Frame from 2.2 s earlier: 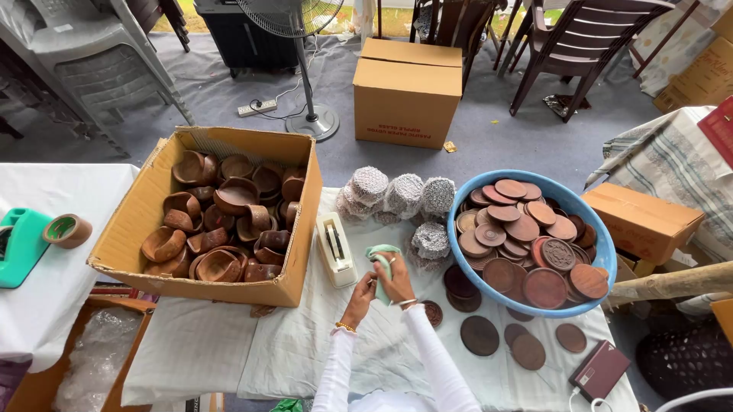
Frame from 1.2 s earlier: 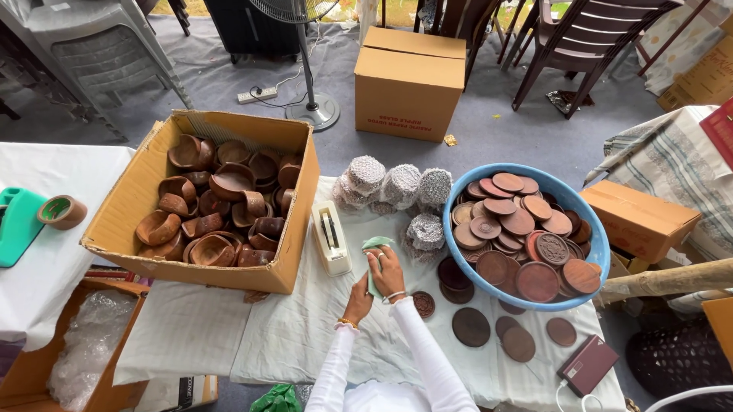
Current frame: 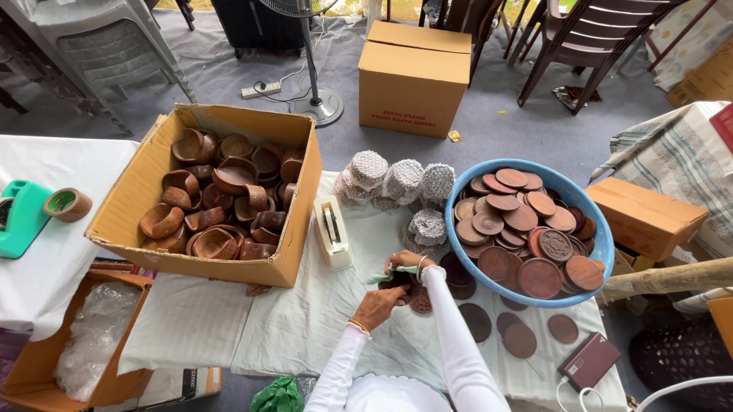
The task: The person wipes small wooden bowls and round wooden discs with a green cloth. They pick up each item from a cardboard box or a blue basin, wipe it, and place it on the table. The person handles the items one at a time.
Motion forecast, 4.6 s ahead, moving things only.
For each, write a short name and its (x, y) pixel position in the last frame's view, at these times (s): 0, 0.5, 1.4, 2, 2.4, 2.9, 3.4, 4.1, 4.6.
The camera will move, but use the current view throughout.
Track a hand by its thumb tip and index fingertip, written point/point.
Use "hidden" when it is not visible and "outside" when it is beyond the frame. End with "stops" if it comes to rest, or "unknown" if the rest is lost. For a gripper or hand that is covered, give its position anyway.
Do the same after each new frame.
small wooden bowl: (396, 287) (395, 291) (387, 265) (368, 275) (363, 268) (371, 271) (364, 270) (378, 278) (381, 266)
green cloth: (387, 276) (382, 280) (406, 279) (390, 272) (376, 270) (390, 276) (373, 249) (380, 258) (376, 286)
left hand: (404, 298)/(404, 290) (395, 296)/(395, 290) (394, 280)/(387, 269) (364, 266)/(367, 264) (357, 263)/(366, 262) (362, 264)/(367, 264) (352, 265)/(357, 270) (363, 270)/(370, 274) (390, 284)/(388, 274)
right hand: (393, 267)/(387, 274) (387, 263)/(382, 269) (403, 262)/(393, 261) (394, 253)/(381, 258) (389, 252)/(388, 251) (394, 257)/(379, 260) (373, 270)/(372, 251) (397, 254)/(390, 260) (393, 273)/(381, 278)

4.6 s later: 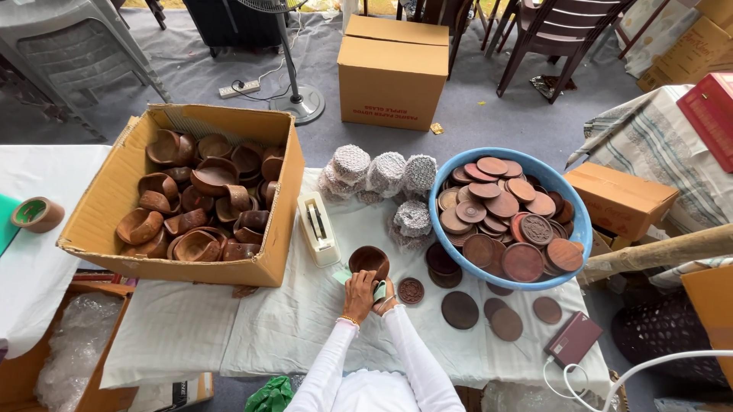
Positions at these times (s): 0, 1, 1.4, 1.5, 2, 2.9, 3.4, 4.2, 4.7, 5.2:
green cloth: (364, 284) (453, 278) (457, 284) stops
plain brown wooden disc: (506, 324) (506, 324) (506, 324) (506, 324) (513, 316) (374, 265) (368, 266) (366, 271) hidden hidden
reddish wooden disc: (482, 251) (482, 251) (482, 251) (482, 251) (482, 251) (482, 251) (482, 251) (478, 244) (373, 265) (369, 266)
left hand: (377, 280)/(375, 271) (353, 305)/(329, 288) (353, 306)/(330, 289) (354, 306)/(332, 288) (353, 313)/(336, 293) (345, 316)/(335, 294) (343, 319)/(336, 296) (352, 315)/(337, 290) stops
right hand: (381, 270)/(369, 275) (428, 296)/(438, 277) (415, 299)/(426, 277) (403, 297)/(412, 275) (485, 318)/(510, 305) (361, 281)/(389, 250) (355, 280)/(393, 248) (462, 243)/(493, 234) (362, 277)/(391, 241) (365, 274)/(387, 252)

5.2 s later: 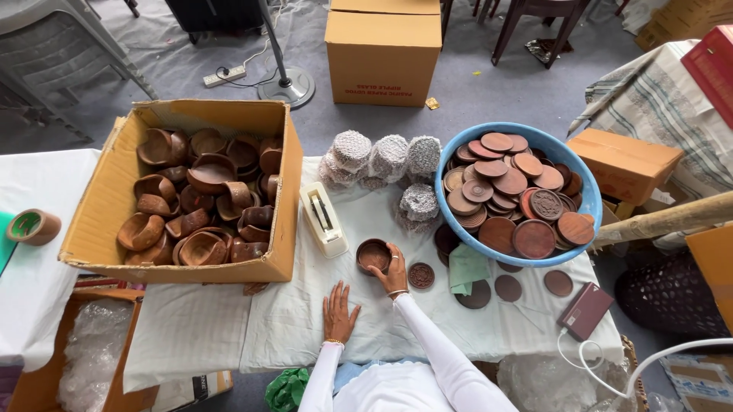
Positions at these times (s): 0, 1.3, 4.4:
left hand: (360, 306)/(347, 283) (376, 300)/(363, 276) (379, 277)/(364, 257)
right hand: (369, 265)/(389, 242) (474, 214)/(493, 205) (520, 165)/(530, 159)

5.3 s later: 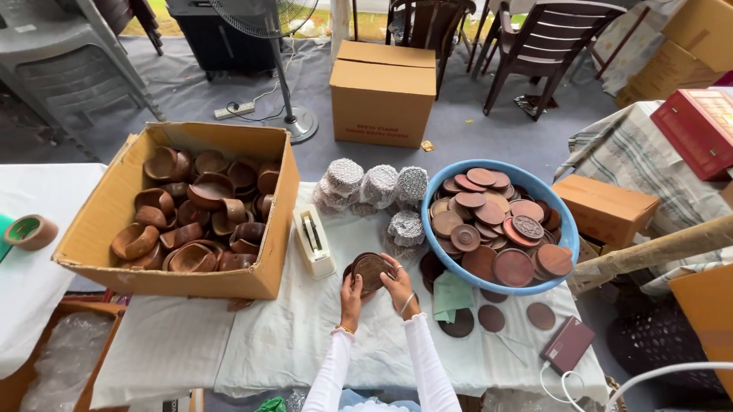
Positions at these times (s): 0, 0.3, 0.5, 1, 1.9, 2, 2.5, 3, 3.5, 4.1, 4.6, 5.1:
small stack of wooden discs: (369, 271) (371, 275) (364, 279) (371, 280) (355, 283) (356, 281) (358, 284) (358, 284) (358, 284) hidden hidden hidden
carved light brown wooden disc: hidden hidden hidden hidden hidden hidden (441, 229) (449, 229) (457, 229) (359, 282) (357, 282) (352, 279)
left hand: (357, 275)/(361, 268) (355, 277)/(364, 271) (346, 277)/(359, 277) (331, 292)/(332, 289) (324, 327)/(309, 314) stops
right hand: (380, 273)/(383, 253) (364, 277)/(381, 257) (351, 297)/(373, 256) (359, 294)/(380, 263) (337, 293)/(376, 268) (343, 288)/(380, 270) (392, 265)/(408, 252) (441, 248)/(446, 224) (445, 233)/(474, 223) (377, 278)/(371, 282) (360, 282)/(381, 274) (339, 286)/(374, 256)

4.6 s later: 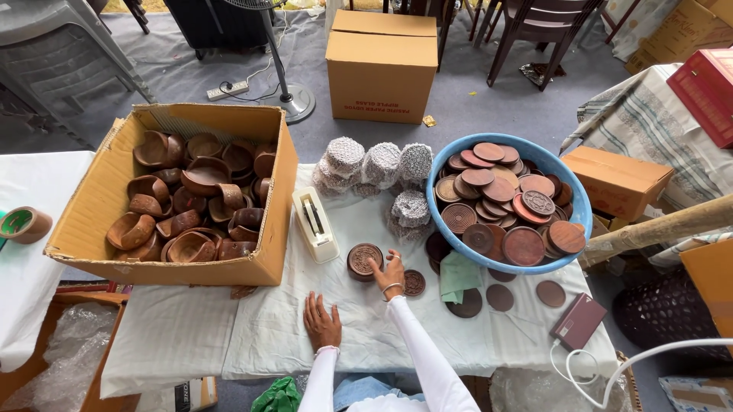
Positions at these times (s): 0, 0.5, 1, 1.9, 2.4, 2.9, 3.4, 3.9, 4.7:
small wooden bowl: (364, 265) (362, 261) (360, 256) (373, 273) (379, 269) (368, 261) (349, 268) (342, 268) (361, 277)
carved light brown wooden disc: (365, 259) (361, 256) (359, 254) hidden hidden (401, 266) (393, 256) (386, 260) (392, 258)
small dark flower-carved disc: (413, 283) (413, 283) (413, 283) (413, 283) (413, 283) (413, 283) (413, 283) (413, 283) (473, 237)
left hand: (334, 304)/(319, 293) (333, 305)/(319, 293) (334, 301)/(318, 289) (386, 300)/(365, 248) (384, 295)/(377, 246) (378, 287)/(357, 239) (359, 294)/(345, 248) (358, 277)/(331, 254) (343, 269)/(356, 268)
right hand: (369, 259)/(390, 250) (347, 263)/(382, 232) (347, 267)/(381, 234) (372, 281)/(371, 257) (386, 275)/(375, 260) (390, 267)/(389, 259) (379, 269)/(402, 239) (372, 282)/(396, 238) (456, 243)/(476, 225)

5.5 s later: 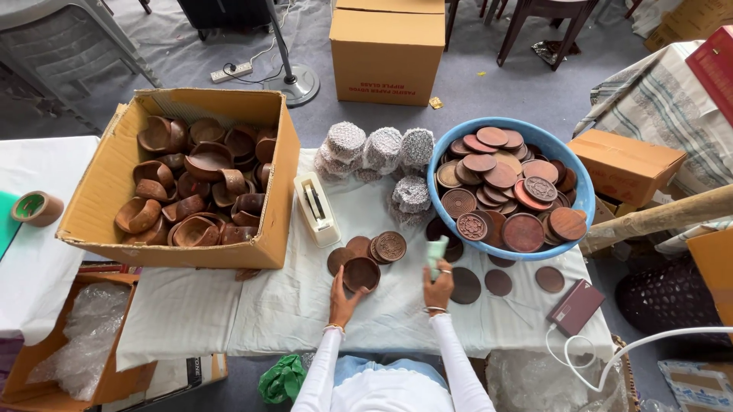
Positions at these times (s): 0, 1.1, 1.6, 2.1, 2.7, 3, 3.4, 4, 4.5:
green cloth: (436, 254) (370, 273) (354, 271) (358, 276) (371, 261) (370, 271) (361, 266) (361, 260) (363, 271)
left hand: (364, 285)/(342, 265) (375, 286)/(345, 257) (372, 289)/(349, 259) (370, 297)/(359, 248) stops
right hand: (424, 266)/(433, 261) (374, 271)/(371, 265) (352, 270)/(356, 262) (367, 280)/(362, 279) (375, 273)/(375, 269) (375, 270)/(376, 265) (362, 271)/(362, 262) (363, 275)/(361, 269) (369, 275)/(368, 271)

